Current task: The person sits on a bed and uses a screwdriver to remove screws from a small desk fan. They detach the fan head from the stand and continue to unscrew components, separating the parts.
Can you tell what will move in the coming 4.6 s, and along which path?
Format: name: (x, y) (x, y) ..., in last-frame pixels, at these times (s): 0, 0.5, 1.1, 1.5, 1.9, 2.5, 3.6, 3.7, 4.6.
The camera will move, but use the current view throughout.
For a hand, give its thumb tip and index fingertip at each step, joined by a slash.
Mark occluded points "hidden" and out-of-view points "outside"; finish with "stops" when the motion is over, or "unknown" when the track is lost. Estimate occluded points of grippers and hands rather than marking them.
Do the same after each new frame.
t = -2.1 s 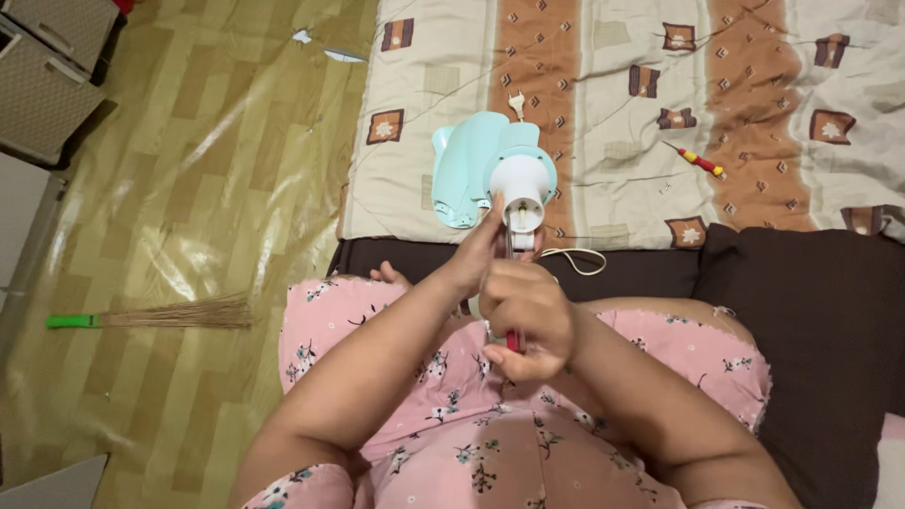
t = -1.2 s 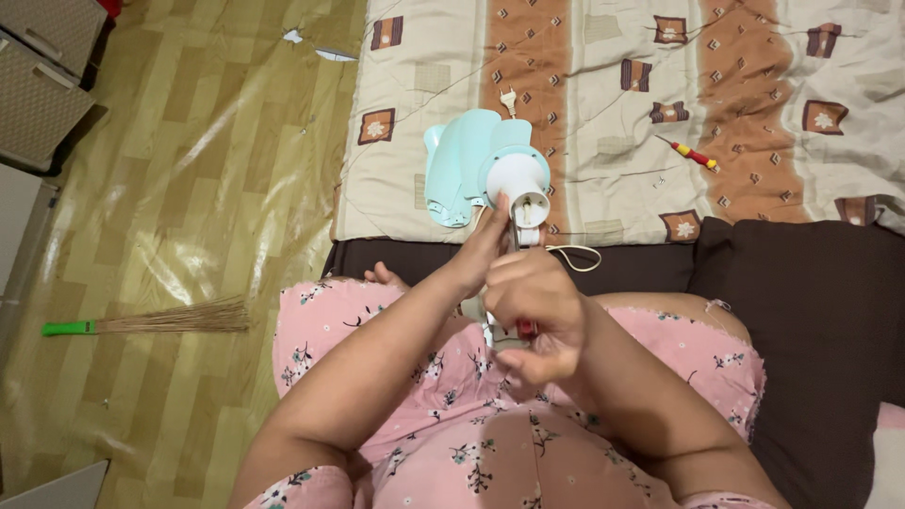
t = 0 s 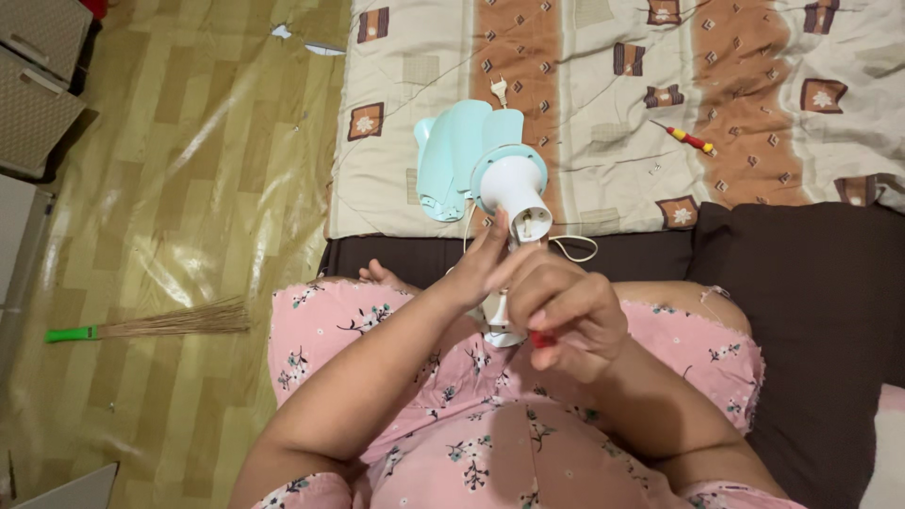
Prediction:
long red-handled screwdriver: (530, 308) (553, 313) (524, 323) (500, 323) (527, 300) (541, 290) (521, 322) (522, 317) (530, 321)
left hand: (498, 213)/(542, 236) (509, 224)/(551, 243) (498, 211)/(543, 236) (483, 206)/(532, 230) (479, 201)/(526, 228) (487, 209)/(537, 235) (493, 217)/(543, 241) (491, 214)/(544, 234) (497, 217)/(543, 242)
right hand: (538, 366)/(543, 319) (578, 373)/(538, 338) (499, 379)/(529, 364) (491, 397)/(507, 352) (522, 359)/(530, 343) (547, 366)/(558, 350) (532, 392)/(525, 350) (526, 384)/(513, 353) (505, 352)/(514, 354)

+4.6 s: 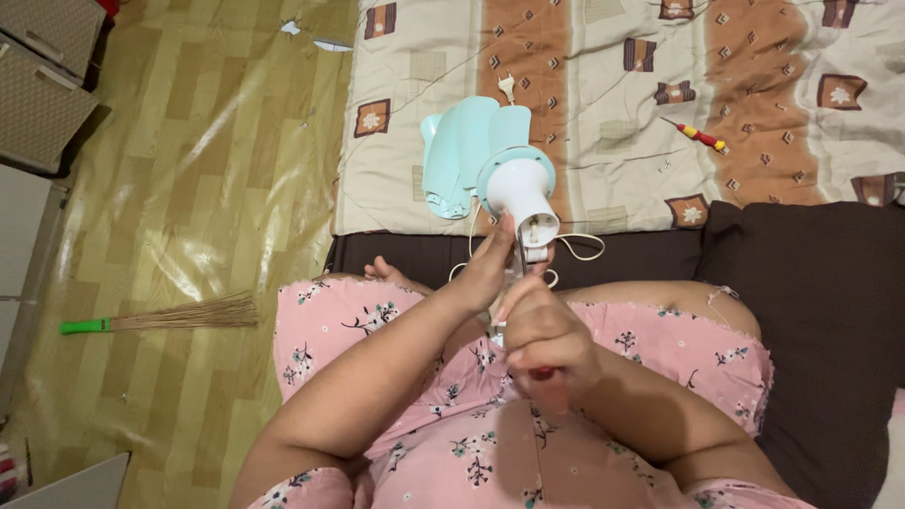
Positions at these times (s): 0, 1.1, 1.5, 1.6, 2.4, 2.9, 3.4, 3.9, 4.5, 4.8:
white and mint desk fan body: (532, 235) (479, 199) (465, 196) (465, 195) (473, 195) (480, 204) (463, 215) (469, 225) (467, 202) (468, 197)
long red-handled screwdriver: (532, 321) (533, 248) (520, 223) (523, 220) (519, 217) (536, 235) (527, 305) (522, 357) (547, 277) (559, 238)
left hand: (501, 214)/(548, 239) (442, 187)/(502, 207) (424, 178)/(485, 201) (427, 175)/(486, 204) (449, 188)/(499, 194) (454, 203)/(504, 214) (417, 232)/(494, 231) (419, 249)/(509, 252) (463, 233)/(505, 229) (477, 217)/(503, 233)
right hand: (507, 352)/(515, 354) (525, 269)/(542, 239) (520, 230)/(516, 224) (522, 229)/(527, 222) (520, 230)/(527, 220) (534, 238)/(512, 235) (523, 290)/(494, 294) (522, 323)/(491, 357) (535, 272)/(507, 283) (549, 242)/(535, 226)

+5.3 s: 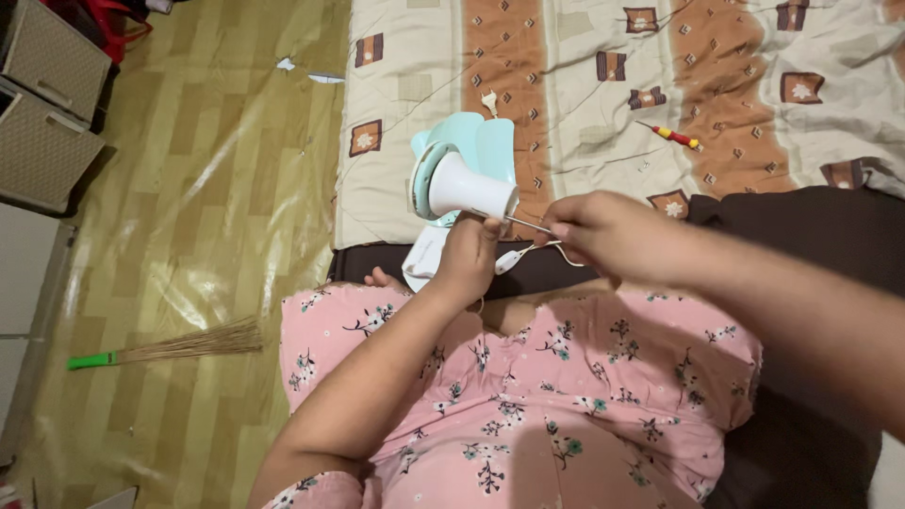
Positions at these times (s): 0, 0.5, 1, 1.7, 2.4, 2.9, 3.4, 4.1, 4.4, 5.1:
white and mint desk fan body: (467, 202) (476, 207) (476, 206) (474, 207) (483, 206) (496, 222) (501, 208) (500, 210) (499, 210) (510, 220)
long red-handled screwdriver: (563, 236) (567, 247) (562, 239) (568, 239) (583, 239) (599, 255) (596, 250) (590, 244) (584, 235) (525, 286)
left hand: (495, 220)/(503, 236) (505, 228)/(506, 244) (497, 225)/(508, 246) (504, 226)/(509, 244) (514, 231)/(520, 247) (533, 243)/(527, 243) (527, 228)/(535, 254) (517, 229)/(538, 246) (495, 221)/(527, 244) (486, 217)/(530, 227)
right hand: (553, 233)/(550, 252) (544, 247)/(526, 252) (539, 236)/(532, 253) (564, 243)/(571, 240) (595, 270)/(567, 214) (571, 259)/(569, 276) (611, 277)/(593, 243) (591, 261)/(584, 225) (576, 248)/(540, 206) (515, 311)/(535, 291)

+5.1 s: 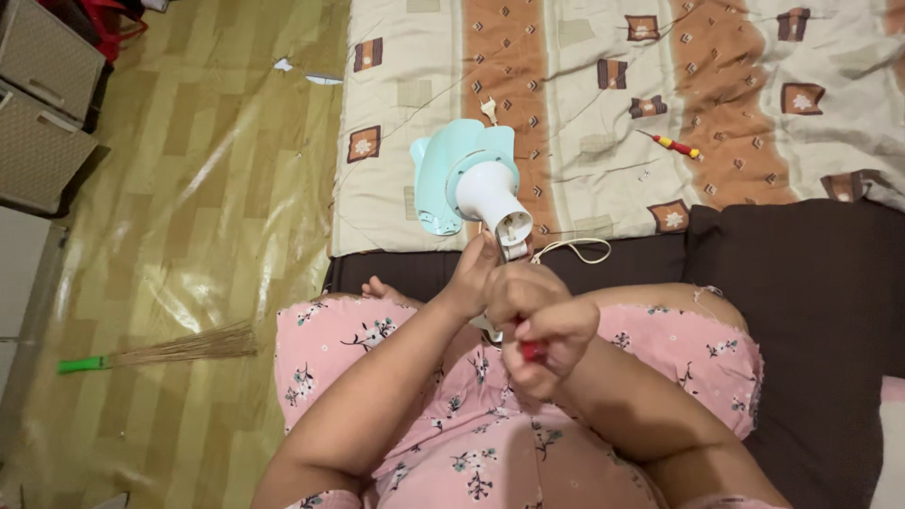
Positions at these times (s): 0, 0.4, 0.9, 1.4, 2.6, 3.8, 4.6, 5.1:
long red-handled screwdriver: (519, 314) (521, 309) (523, 282) (512, 330) (491, 327) (462, 317) (469, 321) (478, 322)
left hand: (483, 234)/(527, 242) (479, 231)/(525, 247) (469, 233)/(515, 247) (485, 249)/(527, 263) stops
right hand: (508, 339)/(529, 318) (537, 367)/(510, 342) (539, 355)/(553, 353) (503, 399)/(544, 380) (468, 423)/(480, 359) (432, 410)/(425, 343) (450, 415)/(439, 345) (483, 408)/(454, 343)

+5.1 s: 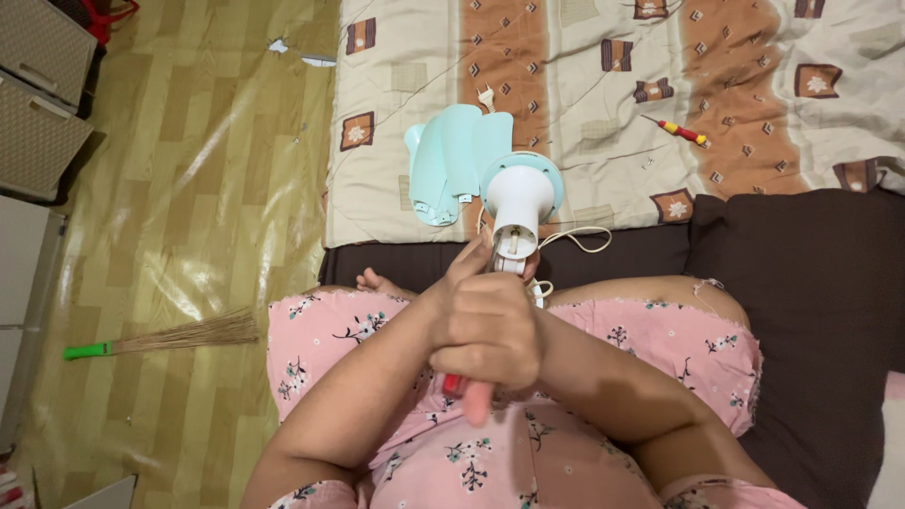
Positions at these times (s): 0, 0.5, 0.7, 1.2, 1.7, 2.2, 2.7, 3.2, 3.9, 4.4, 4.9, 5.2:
long red-handled screwdriver: (470, 334) (625, 306) (572, 248) (554, 236) (561, 232) (640, 279) (585, 280) (579, 282) (526, 320) (526, 328) (523, 333) (513, 334)
left hand: (486, 228)/(529, 257) (485, 222)/(532, 237) (482, 214)/(527, 236) (481, 217)/(522, 235) (490, 222)/(520, 249) (483, 216)/(527, 243) (483, 218)/(528, 245) (485, 222)/(530, 236) (487, 226)/(530, 242) (488, 230)/(531, 243) (490, 232)/(533, 247) (492, 233)/(536, 250)
right hand: (473, 426)/(444, 355) (565, 277)/(577, 279) (522, 238)/(527, 230) (504, 229)/(504, 222) (509, 223)/(515, 220) (687, 278)/(664, 261) (671, 313)/(618, 320) (662, 318)/(611, 324) (533, 392)/(526, 343) (502, 382)/(505, 358) (500, 398)/(490, 371) (510, 399)/(497, 365)

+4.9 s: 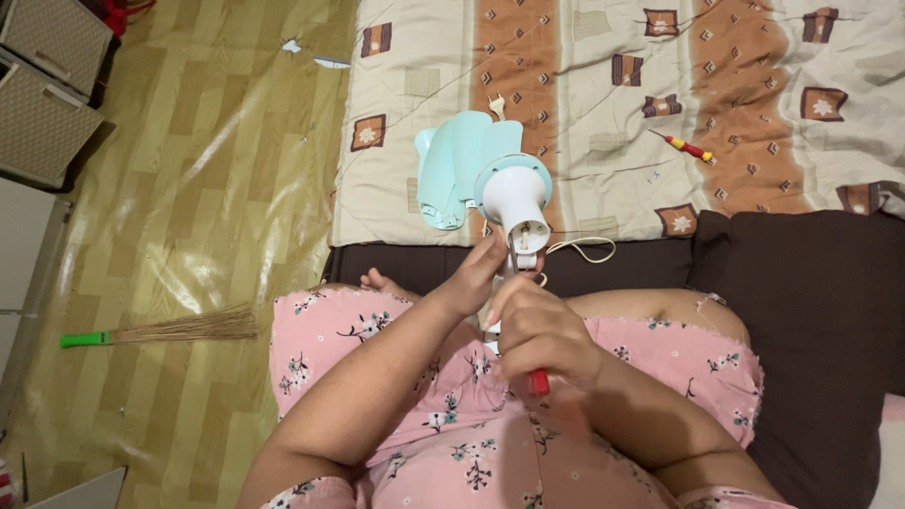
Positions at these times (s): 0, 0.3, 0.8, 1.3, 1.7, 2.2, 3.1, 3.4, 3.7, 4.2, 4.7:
white and mint desk fan body: (525, 243) (526, 245) (525, 245) (526, 246) (526, 247) (519, 245) (516, 246) (517, 246) (522, 246) (505, 232) (509, 236)
long red-handled screwdriver: (529, 334) (519, 334) (530, 331) (519, 335) (516, 338) (680, 334) (582, 234) (585, 232) (591, 232) (656, 249) (588, 263)
left hand: (496, 236)/(537, 252) (498, 237)/(540, 256) (497, 236)/(538, 250) (495, 240)/(539, 255) (496, 239)/(539, 257) (494, 236)/(536, 248) (499, 236)/(530, 261) (502, 236)/(531, 260) (510, 238)/(540, 261) (480, 222)/(519, 235) (484, 224)/(526, 246)
right hand: (504, 397)/(495, 371) (515, 399)/(503, 364) (498, 378)/(514, 365) (535, 403)/(504, 374) (499, 404)/(513, 363) (644, 364)/(637, 329) (521, 244)/(526, 233) (526, 242)/(528, 234) (531, 243)/(536, 234) (734, 255)/(650, 249) (683, 284)/(630, 306)

